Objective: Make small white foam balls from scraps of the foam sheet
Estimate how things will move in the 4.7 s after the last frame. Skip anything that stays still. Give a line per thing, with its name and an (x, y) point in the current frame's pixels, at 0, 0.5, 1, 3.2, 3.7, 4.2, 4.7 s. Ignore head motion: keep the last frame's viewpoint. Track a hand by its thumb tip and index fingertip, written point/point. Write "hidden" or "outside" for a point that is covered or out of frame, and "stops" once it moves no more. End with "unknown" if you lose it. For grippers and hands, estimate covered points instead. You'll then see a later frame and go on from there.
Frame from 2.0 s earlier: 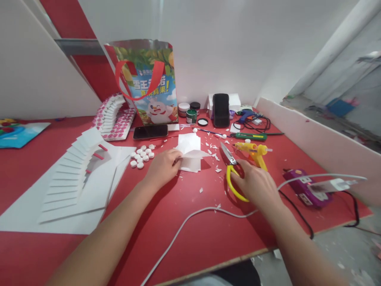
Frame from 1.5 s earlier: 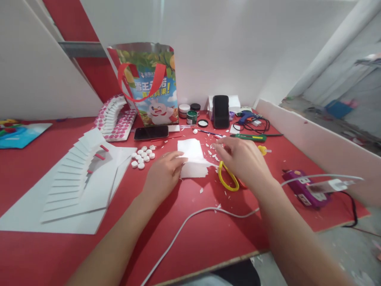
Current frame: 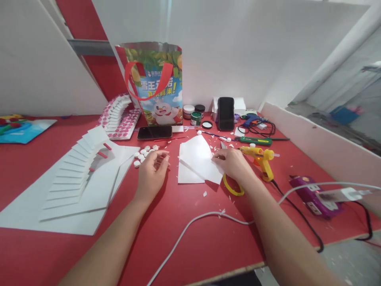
thin white sheet: (202, 160) (200, 168) (187, 169) (195, 183) (194, 183) (195, 181) (193, 179)
left hand: (169, 156)/(168, 155) (171, 153)/(172, 148) (177, 161)/(175, 157) (179, 168)/(179, 165) (178, 166)/(178, 163) (180, 166)/(181, 160) (182, 166)/(183, 165)
right hand: (214, 159)/(214, 162) (206, 154)/(209, 157) (202, 156)/(202, 163) unknown

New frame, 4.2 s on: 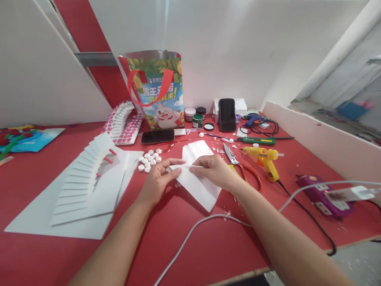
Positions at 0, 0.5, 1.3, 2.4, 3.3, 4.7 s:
thin white sheet: (198, 184) (197, 182) (208, 194) (219, 194) (192, 171) (190, 176)
left hand: (183, 169)/(184, 162) (185, 169)/(186, 168) (183, 179)/(186, 189) (189, 177)/(187, 177) (188, 166)/(186, 177) (190, 174)/(185, 184)
right hand: (189, 169)/(194, 175) (190, 179)/(198, 172) (199, 158)/(193, 169) (185, 176)/(195, 182) (192, 171)/(192, 176) (193, 176)/(198, 181)

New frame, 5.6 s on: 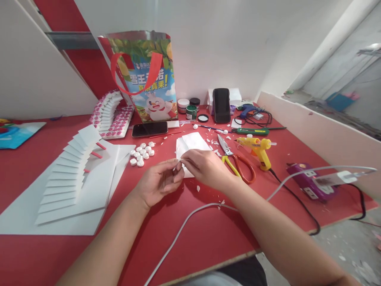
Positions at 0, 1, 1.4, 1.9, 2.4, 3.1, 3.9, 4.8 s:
thin white sheet: (182, 164) (183, 188) (186, 186) (193, 178) (196, 177) (197, 174) (197, 174) (196, 177)
left hand: (178, 161)/(177, 170) (178, 167)/(183, 169) (179, 160)/(185, 159) (180, 160)/(183, 159) (179, 159)/(180, 156) (178, 159)/(181, 161) (180, 160)/(182, 159) (179, 162)/(185, 155)
right hand: (184, 161)/(184, 164) (186, 162)/(187, 168) (180, 154)/(187, 163) (181, 152)/(182, 160) (179, 159)/(184, 161) (180, 158)/(185, 159) (180, 161)/(187, 160) (182, 158)/(185, 162)

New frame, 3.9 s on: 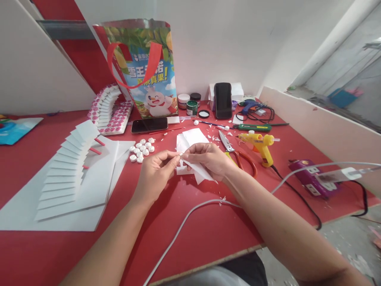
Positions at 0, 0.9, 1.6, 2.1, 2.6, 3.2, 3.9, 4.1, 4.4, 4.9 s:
thin white sheet: (199, 170) (197, 173) (200, 174) (202, 173) (202, 174) (200, 178) (207, 170) (205, 169) (201, 173) (193, 176)
right hand: (181, 157)/(188, 156) (183, 154)/(186, 158) (183, 156)/(185, 160) (181, 153)/(185, 158) (181, 151)/(189, 157) (187, 157)/(175, 168) (184, 155)/(188, 160) (182, 154)/(188, 159) (178, 156)/(184, 156) (183, 155)/(187, 164)

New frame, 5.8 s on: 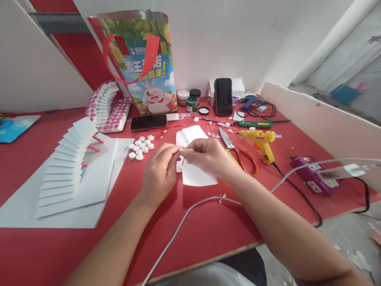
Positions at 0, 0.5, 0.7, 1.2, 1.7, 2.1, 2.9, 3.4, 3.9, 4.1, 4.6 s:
thin white sheet: (197, 172) (202, 168) (204, 167) (196, 175) (198, 173) (195, 171) (187, 154) (191, 158) (195, 163) (196, 164) (183, 153)
left hand: (178, 153)/(185, 151) (175, 151)/(182, 152) (176, 152)/(182, 152) (179, 151)/(183, 151) (179, 154)/(187, 146) (180, 152)/(188, 146) (175, 149)/(179, 147) (178, 150)/(180, 148) (178, 150)/(181, 151) (178, 151)/(182, 153) (180, 151)/(181, 150)
right hand: (179, 150)/(188, 158) (185, 150)/(182, 154) (184, 149)/(187, 154) (183, 152)/(189, 157) (184, 148)/(186, 154) (184, 152)/(182, 156) (177, 156)/(183, 146) (186, 152)/(185, 155) (185, 143)/(180, 154) (179, 149)/(183, 163) (181, 154)/(189, 168)

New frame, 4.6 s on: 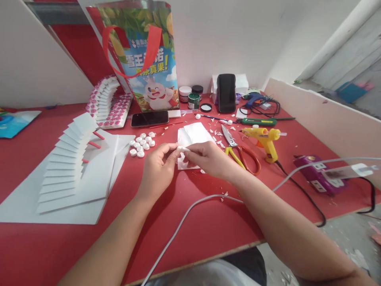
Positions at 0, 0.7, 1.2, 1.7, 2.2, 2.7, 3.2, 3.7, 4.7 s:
thin white sheet: (186, 150) (189, 149) (182, 150) (199, 163) (186, 151) (183, 147) stops
right hand: (183, 151)/(191, 166) (177, 151)/(186, 149) (186, 155)/(183, 155) (183, 147)/(184, 159) (183, 150)/(188, 160) (182, 147)/(184, 160) (185, 149)/(186, 159) stops

